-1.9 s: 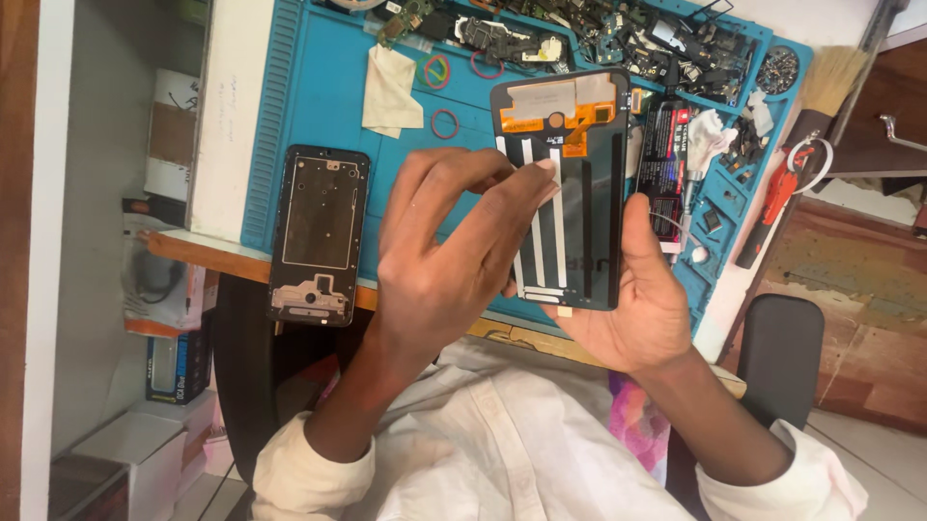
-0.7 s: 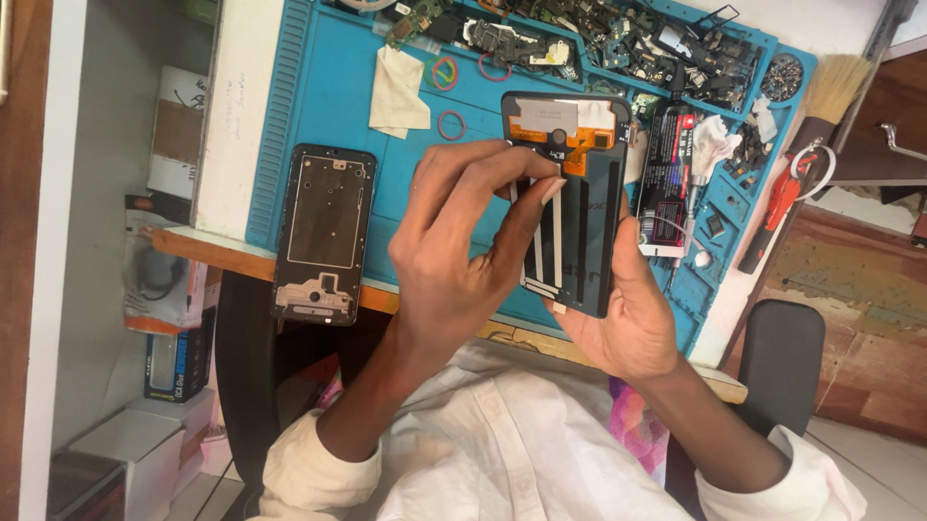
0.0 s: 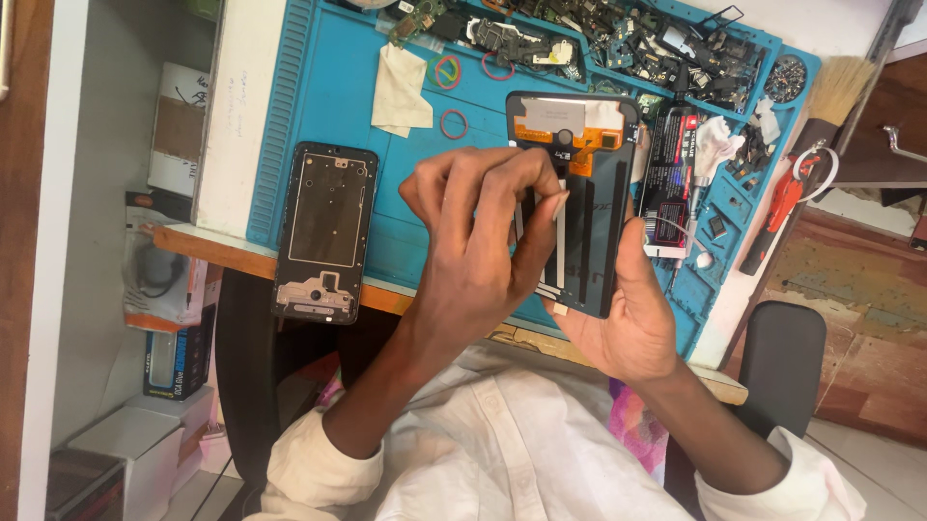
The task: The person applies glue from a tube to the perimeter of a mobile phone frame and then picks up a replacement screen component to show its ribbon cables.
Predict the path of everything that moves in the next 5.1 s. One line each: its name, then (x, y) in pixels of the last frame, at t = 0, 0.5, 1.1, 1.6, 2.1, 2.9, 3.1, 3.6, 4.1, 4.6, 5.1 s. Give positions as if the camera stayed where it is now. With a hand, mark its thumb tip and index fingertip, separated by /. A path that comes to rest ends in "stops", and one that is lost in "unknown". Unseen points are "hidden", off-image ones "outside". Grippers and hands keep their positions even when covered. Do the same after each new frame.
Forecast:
phone screen with orange ribbon cable: (572, 203) (627, 160) (616, 161) (618, 160) (613, 177) (609, 186) (608, 182) (607, 188) (642, 160) (611, 158) (603, 154)
long white tape backing strip: (561, 236) (624, 277) (902, 232) hidden hidden hidden hidden hidden hidden hidden hidden
long white tape backing strip: (572, 204) (594, 176) (584, 174) (587, 171) (571, 196) (568, 204) (567, 197) (566, 203) (597, 205) hidden hidden
long white tape backing strip: hidden (569, 173) (561, 173) (561, 171) (544, 231) hidden hidden hidden (577, 140) (559, 167) (546, 150)
short white tape backing strip: (550, 287) (586, 262) (577, 257) (571, 264) (565, 272) (563, 267) (563, 263) (562, 266) (568, 260) (574, 254) (569, 265)
left hand: (560, 196)/(548, 166) (653, 352)/(630, 318) (810, 322)/(857, 296) (692, 286)/(722, 255) (559, 163)/(569, 116) (564, 155)/(559, 135) (565, 152)/(555, 133) (558, 153)/(549, 130) (582, 239)/(585, 206) (817, 350)/(838, 314) (682, 281)/(682, 246)
right hand: (642, 230)/(581, 209) (711, 162)/(599, 124) (689, 160)/(597, 130) (697, 178)/(597, 143) (683, 200)/(588, 176) (671, 218)/(586, 185) (676, 212)/(588, 180) (671, 219)/(600, 201) (704, 191)/(609, 152) (680, 155)/(591, 120) (672, 171)/(556, 155)

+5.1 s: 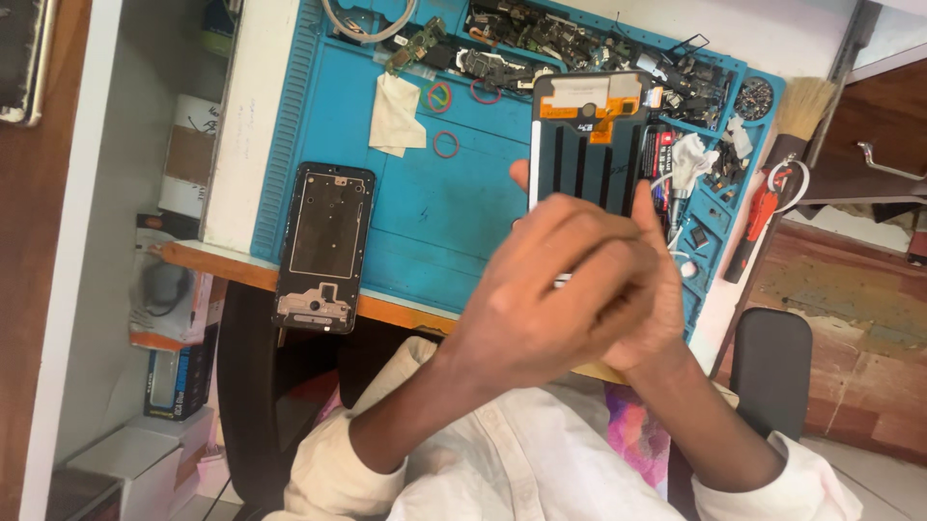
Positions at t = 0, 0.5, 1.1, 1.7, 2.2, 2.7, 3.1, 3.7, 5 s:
phone screen with orange ribbon cable: (587, 177) (588, 192) (575, 204) (549, 212) (538, 217) (539, 217) (545, 213) (576, 193) (593, 172)
long white tape backing strip: (535, 174) (531, 210) (519, 222) (506, 241) (495, 245) (494, 244) (499, 243) (525, 228) (699, 357)
short white tape backing strip: (557, 279) (551, 290) (544, 294) (538, 303) (532, 306) (531, 305) (533, 302) (549, 285) (558, 253)
left hand: (656, 289)/(652, 256) (527, 180)/(519, 158) (480, 198)/(505, 151) (476, 198)/(492, 171) (460, 200)/(470, 189) (472, 177)/(466, 178) (462, 180)/(475, 175) (495, 211)/(517, 212) (678, 329)/(694, 293)
right hand: (651, 191)/(544, 178) (659, 197)/(565, 185) (647, 213)/(542, 188) (624, 214)/(528, 199) (613, 213)/(512, 202) (613, 217)/(511, 202) (617, 212)/(514, 198) (645, 202)/(553, 173) (651, 173)/(566, 146)

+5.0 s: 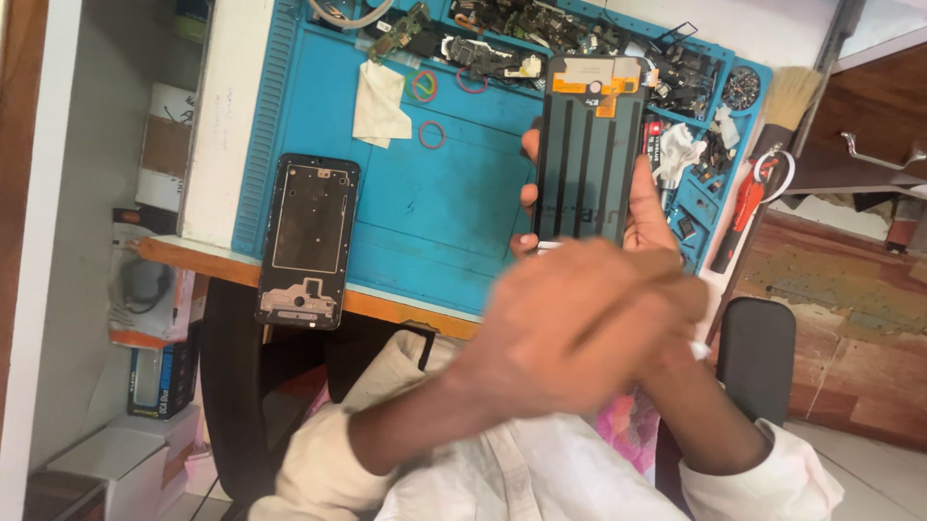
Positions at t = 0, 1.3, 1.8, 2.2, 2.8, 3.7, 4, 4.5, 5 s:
phone screen with orange ribbon cable: (588, 162) (578, 169) (577, 170) (569, 174) (576, 171) (574, 174) (568, 175) (581, 171) (570, 176)
short white tape backing strip: (552, 245) (549, 265) (549, 265) (533, 265) hidden hidden hidden (555, 278) hidden
left hand: (678, 322)/(695, 285) (532, 305)/(552, 271) (533, 300)/(555, 271) (526, 297)/(556, 266) (532, 286)/(556, 265) (533, 284)/(550, 267) (529, 282)/(560, 256) (546, 276)/(546, 257) (733, 340)/(762, 310)
right hand: (647, 163)/(561, 135) (648, 174)/(547, 145) (648, 177)/(549, 145) (641, 182)/(541, 153) (648, 185)/(547, 153) (645, 181)/(543, 162) (639, 185)/(535, 159) (652, 178)/(546, 151) (636, 170)/(545, 145)

